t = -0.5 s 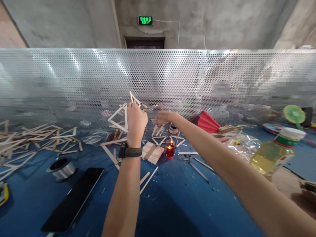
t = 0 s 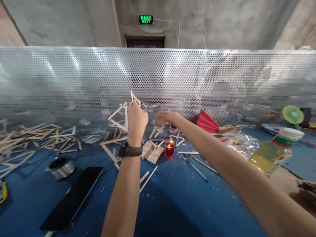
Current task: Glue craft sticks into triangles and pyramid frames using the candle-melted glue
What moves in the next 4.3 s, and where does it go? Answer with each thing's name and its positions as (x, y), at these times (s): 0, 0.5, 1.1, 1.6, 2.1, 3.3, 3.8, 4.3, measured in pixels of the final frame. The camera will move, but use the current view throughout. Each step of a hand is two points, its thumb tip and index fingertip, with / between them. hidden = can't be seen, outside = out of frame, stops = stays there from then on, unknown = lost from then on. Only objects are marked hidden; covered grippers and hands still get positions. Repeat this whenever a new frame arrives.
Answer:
craft stick frame with open legs: (135, 110) (135, 110) (138, 102) (150, 100) (190, 113) (180, 236) (174, 194) (184, 207)
craft stick pyramid frame: (136, 101) (136, 101) (137, 94) (147, 86) (189, 90) (196, 172) (214, 169) (231, 166)
second craft stick pyramid frame: hidden hidden hidden (156, 94) (197, 105) (199, 177) (217, 173) (235, 170)
left hand: (139, 111)/(140, 105) (140, 111)/(141, 105) (136, 104)/(140, 94) (147, 95)/(151, 84) (188, 97)/(194, 86) outside/(153, 215) (155, 203)/(150, 202) (171, 182)/(164, 175)
right hand: (154, 124)/(160, 125) (155, 123)/(160, 124) (154, 112)/(157, 108) (159, 99)/(157, 98) (203, 107)/(201, 103) (205, 179)/(200, 178) unknown

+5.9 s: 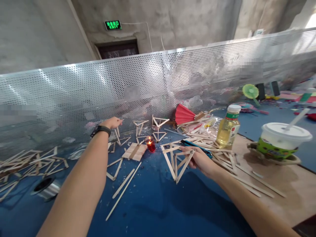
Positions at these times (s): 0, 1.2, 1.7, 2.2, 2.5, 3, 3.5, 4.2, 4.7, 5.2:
craft stick pyramid frame: (176, 161) (176, 162) (168, 159) (172, 159) (173, 166) (162, 161) (167, 158) (175, 167) (167, 164) (161, 172)
second craft stick pyramid frame: (180, 160) (179, 161) (173, 154) (175, 158) (176, 162) (170, 159) (173, 157) (178, 154) (173, 155) (175, 153)
left hand: (126, 120)/(121, 125) (128, 121)/(120, 124) (174, 146)/(167, 145) (155, 162)/(156, 162) (185, 195)/(174, 171) (167, 182)/(173, 180) (171, 178)/(174, 165) (186, 192)/(163, 155) (174, 176)/(153, 154) (159, 171)/(153, 155)
right hand: (180, 146)/(187, 159) (179, 148)/(187, 160) (172, 143)/(180, 156) (179, 151)/(187, 158) (177, 155)/(182, 160) (175, 153)/(178, 157) (181, 148)/(184, 149) (181, 151)/(187, 152) (175, 159)/(180, 164) (178, 156)/(180, 162)

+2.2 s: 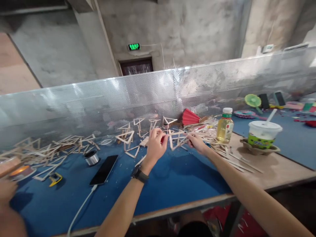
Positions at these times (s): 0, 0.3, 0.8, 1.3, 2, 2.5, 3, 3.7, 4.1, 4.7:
craft stick pyramid frame: (178, 140) (178, 142) (171, 137) (175, 138) (180, 143) (174, 140) (170, 142) (166, 138) (166, 139) (164, 130)
second craft stick pyramid frame: (180, 139) (180, 140) (176, 137) (178, 137) (182, 135) (179, 134) (180, 133) (183, 132) (182, 134) (179, 138)
left hand: (167, 135)/(167, 137) (185, 157)/(179, 146) (174, 144)/(178, 148) (176, 150)/(179, 142) (186, 156)/(172, 134) (178, 149)/(166, 130) (169, 141)/(165, 133) (162, 132)/(164, 134) (161, 132)/(164, 133) (157, 131)/(164, 133)
right hand: (183, 133)/(189, 140) (181, 135)/(185, 141) (180, 134)/(182, 140) (184, 131)/(186, 134) (184, 132)/(188, 135) (180, 136)/(183, 141) (182, 135)/(183, 140) (184, 133)/(183, 137) (185, 131)/(184, 137) (183, 129)/(183, 135)

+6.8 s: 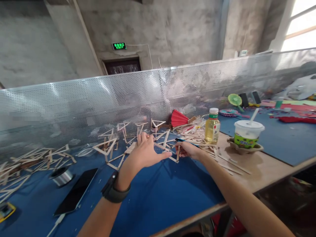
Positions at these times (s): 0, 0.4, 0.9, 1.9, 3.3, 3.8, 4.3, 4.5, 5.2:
craft stick pyramid frame: (165, 145) (170, 147) (167, 148) (171, 154) (172, 116) (174, 123) stops
second craft stick pyramid frame: hidden (178, 150) (176, 129) (158, 126) stops
left hand: (171, 154)/(155, 139) (180, 151)/(168, 133) (175, 153)/(163, 134) (183, 158)/(166, 140) (177, 107)/(170, 101) (185, 114)/(172, 114) (185, 119)/(172, 118) (185, 121)/(170, 116) (175, 132)/(174, 125)

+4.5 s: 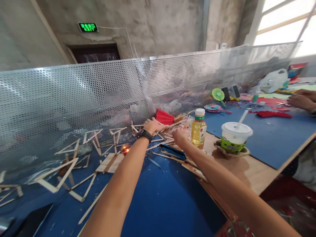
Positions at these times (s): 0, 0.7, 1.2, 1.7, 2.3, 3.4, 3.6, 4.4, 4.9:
left hand: (170, 126)/(153, 119) (157, 144)/(156, 134) (141, 186)/(147, 173) outside (67, 170)/(40, 194) (78, 214)/(87, 207) (132, 206)/(138, 183) (109, 192)/(110, 198) (93, 201)/(82, 208)

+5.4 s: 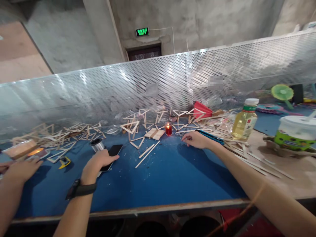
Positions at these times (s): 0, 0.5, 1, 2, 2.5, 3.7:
black smartphone with white cable: (111, 157) (111, 160) (117, 169) (109, 169) (104, 173) (115, 158)
left hand: (118, 155)/(110, 158) (118, 155)/(107, 160) (122, 169)/(116, 165) (116, 174)/(105, 161) (113, 181)/(101, 165) unknown
right hand: (184, 142)/(182, 142) (184, 143)/(181, 144) (183, 143)/(182, 144) (131, 177)/(110, 171) (124, 181)/(103, 179) (205, 125)/(200, 125)

